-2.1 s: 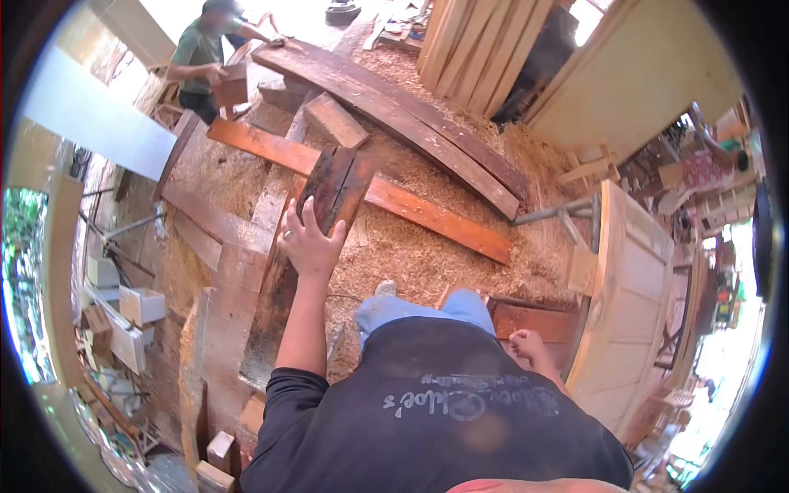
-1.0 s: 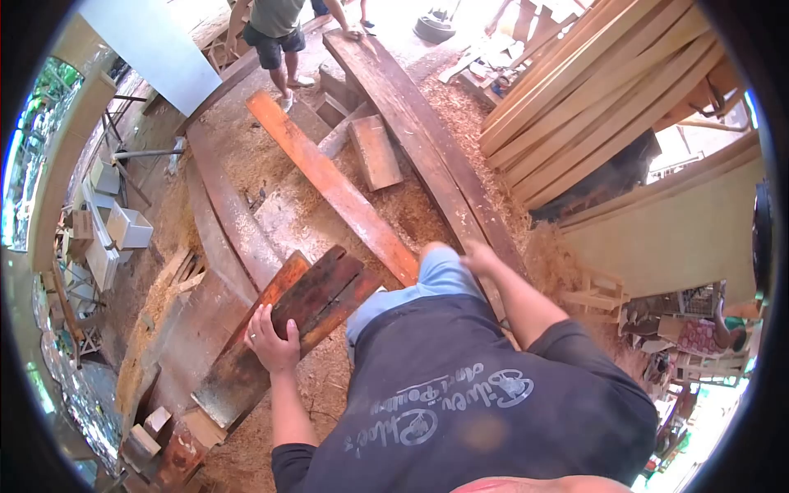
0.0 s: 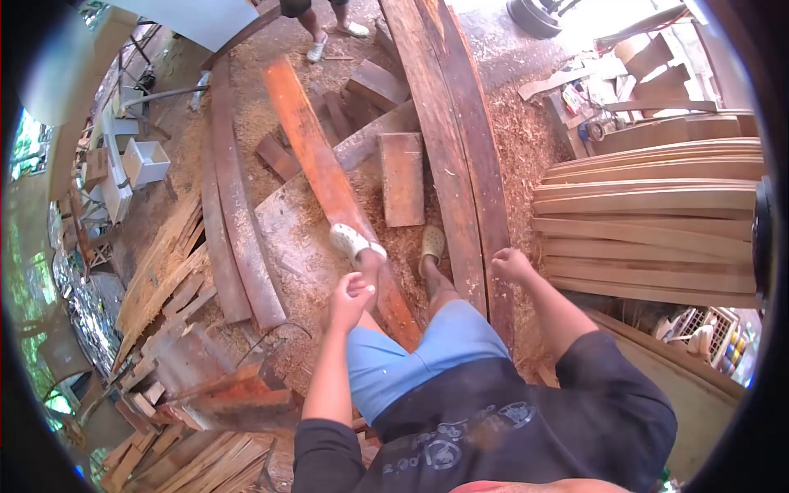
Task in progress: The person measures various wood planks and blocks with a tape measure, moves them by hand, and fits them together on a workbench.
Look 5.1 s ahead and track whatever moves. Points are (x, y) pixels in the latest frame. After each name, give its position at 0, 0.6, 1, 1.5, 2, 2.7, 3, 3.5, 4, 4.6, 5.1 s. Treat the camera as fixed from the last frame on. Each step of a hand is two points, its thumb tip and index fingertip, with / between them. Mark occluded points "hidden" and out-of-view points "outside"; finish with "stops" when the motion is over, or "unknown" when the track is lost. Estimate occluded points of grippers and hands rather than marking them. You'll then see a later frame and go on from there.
thick light-brown wooden block: (402, 179) (402, 179) (403, 172) (381, 160) (384, 146) (334, 258) (307, 296) (376, 363) (462, 391) (445, 428) (435, 448)
black and yellow tape measure: hidden hidden hidden hidden hidden hidden (222, 63) (222, 63) (174, 140) (142, 254) (143, 382)
left hand: (371, 288)/(360, 275) (396, 204)/(376, 199) (397, 200)/(383, 193) (371, 183)/(366, 181) (366, 160)/(378, 166) (338, 256)/(340, 266) (342, 319)/(305, 315) (423, 390)/(389, 393) (500, 391)/(478, 400) (501, 373)/(507, 368) (447, 449)/(450, 451)
right hand: (493, 264)/(495, 261) (415, 216)/(428, 211) (403, 197)/(421, 196) (390, 180)/(408, 182) (401, 146)/(399, 155) (385, 99)/(388, 96) (336, 79)/(342, 80) (179, 134)/(201, 97) (165, 157)/(166, 142) (280, 173)/(289, 154) (158, 420)/(148, 405)

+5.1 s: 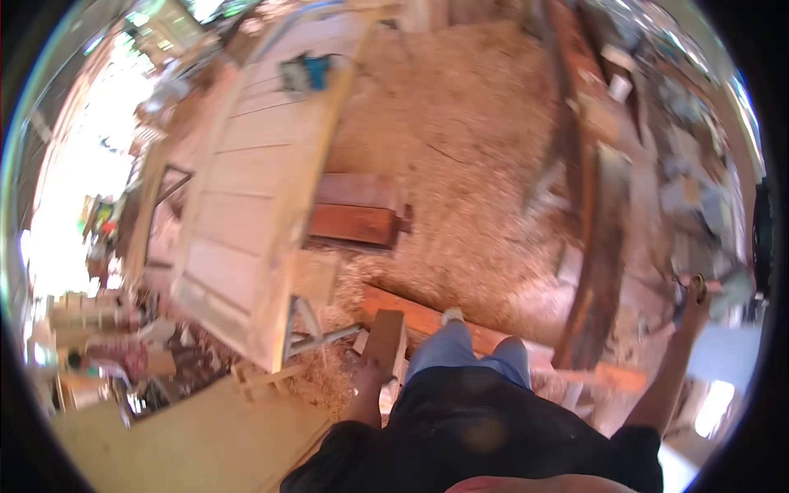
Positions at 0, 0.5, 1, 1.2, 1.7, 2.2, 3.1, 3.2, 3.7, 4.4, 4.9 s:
thick light-brown wooden block: (383, 346) (375, 266) (397, 158) (405, 122) (419, 55) outside outside outside outside outside outside
black and yellow tape measure: (699, 290) (677, 235) (571, 48) (529, 32) (497, 9) (502, 58) outside outside outside outside outside
left hand: (393, 378)/(372, 360) (378, 297)/(360, 282) (397, 224)/(382, 220) (399, 179)/(383, 180) (417, 69)/(400, 70) outside outside outside outside outside outside
right hand: (697, 284)/(701, 287) (685, 223)/(679, 213) (562, 19)/(559, 26) (520, 9)/(519, 15) outside (491, 40)/(491, 44) outside outside outside outside outside

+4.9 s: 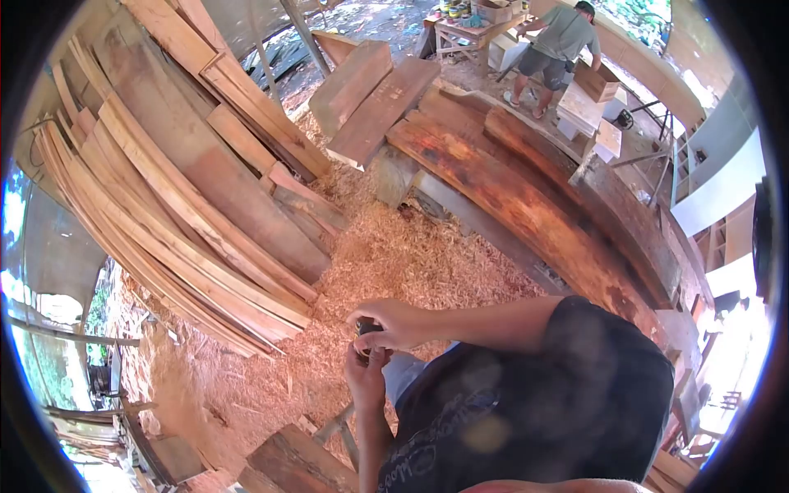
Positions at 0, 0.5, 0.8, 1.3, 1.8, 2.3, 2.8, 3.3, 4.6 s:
black and yellow tape measure: (367, 333) (312, 232) (299, 192) (377, 183) (357, 168) (306, 132) (291, 150) (289, 151) (338, 181)
left hand: (377, 345)/(372, 337) (304, 231)/(318, 231) (300, 194)/(304, 187) (312, 125)/(306, 127) (343, 71)/(340, 63) (341, 74)/(340, 67) (343, 77)/(345, 71) (343, 78)/(345, 73) (349, 84)/(344, 70)
right hand: (360, 349)/(351, 323) (314, 246)/(309, 216) (296, 208)/(297, 179) (368, 191)/(380, 182) (347, 163)/(363, 166) (299, 127)/(306, 135) (284, 144)/(294, 150) (281, 145)/(291, 150) (327, 172)/(343, 177)

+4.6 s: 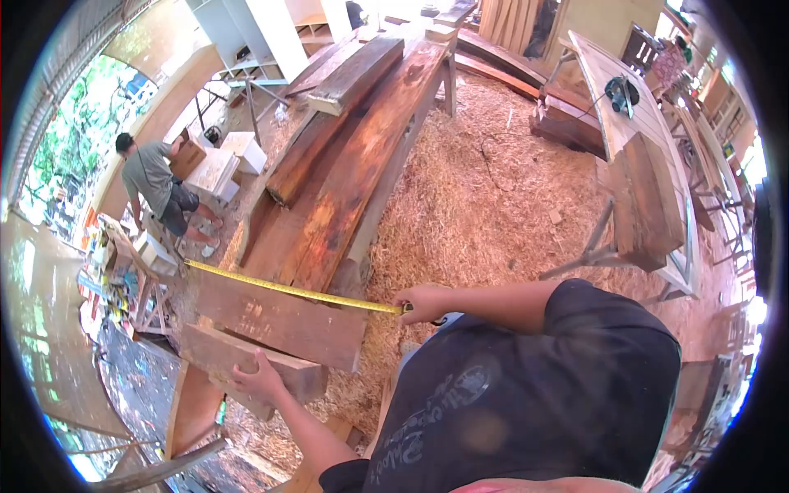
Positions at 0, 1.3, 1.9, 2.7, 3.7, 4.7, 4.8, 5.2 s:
black and yellow tape measure: (408, 308) (538, 229) (545, 191) (555, 120) (475, 8) (467, 4) (467, 5) (467, 21)
left hand: (257, 352)/(234, 367) (384, 232)/(370, 228) (430, 208)/(422, 210) (438, 65)/(421, 59) (428, 41)/(416, 42) (440, 27)/(439, 31) stops
right hand: (402, 324)/(399, 309) (535, 222)/(535, 227) (540, 187)/(542, 192) (550, 116)/(550, 121) (474, 7)/(474, 8) (465, 2)/(465, 3) (466, 2)/(466, 3) unknown

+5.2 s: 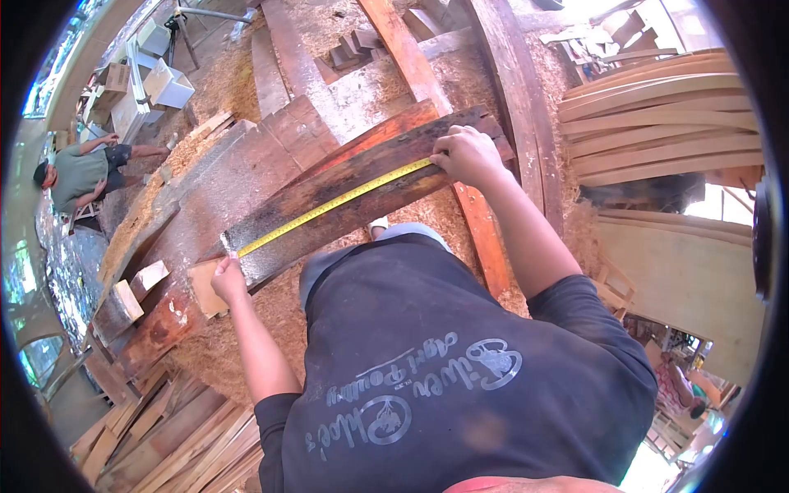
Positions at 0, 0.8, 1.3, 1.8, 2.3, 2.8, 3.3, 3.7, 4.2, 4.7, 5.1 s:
left hand: (232, 254)/(232, 257) (233, 254)/(230, 256) (233, 255)/(230, 256) (234, 255)/(230, 258) (233, 254)/(232, 258) (234, 253)/(232, 255) (231, 256)/(229, 257) (293, 210)/(285, 219) (379, 163)/(361, 168) (411, 159)/(386, 164) (370, 164)/(359, 163)

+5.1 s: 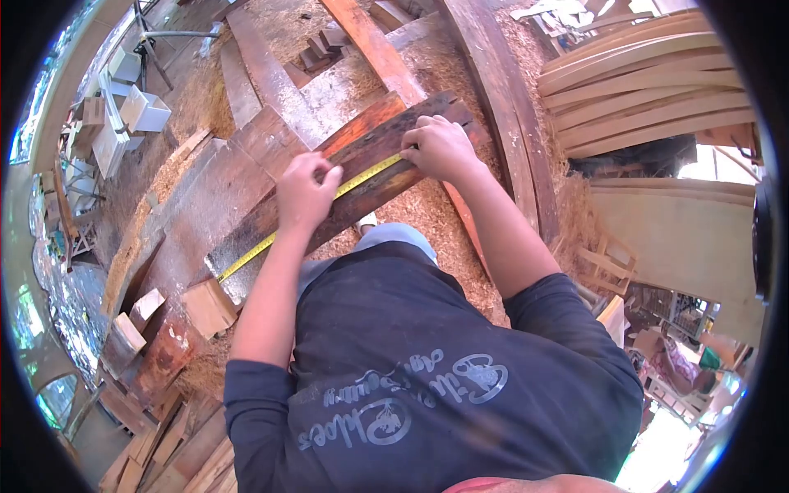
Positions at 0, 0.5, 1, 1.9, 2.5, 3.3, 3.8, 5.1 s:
black and yellow tape measure: (412, 152) (412, 149) (403, 156) (234, 363) (237, 424) (187, 415) (202, 449) (165, 424)
left hand: (335, 170)/(325, 170) (227, 274)/(220, 273) (226, 275)/(215, 275) (245, 385)/(241, 381) (262, 437)/(260, 434) (201, 433)/(199, 430) (225, 460)/(226, 458) (151, 427)/(158, 422)
right hand: (408, 156)/(408, 150) (405, 154)/(408, 149) (404, 157)/(404, 151) (243, 372)/(226, 364) (239, 429)/(234, 428) (191, 418)/(187, 416) (204, 451)/(201, 449) (164, 425)/(164, 421)

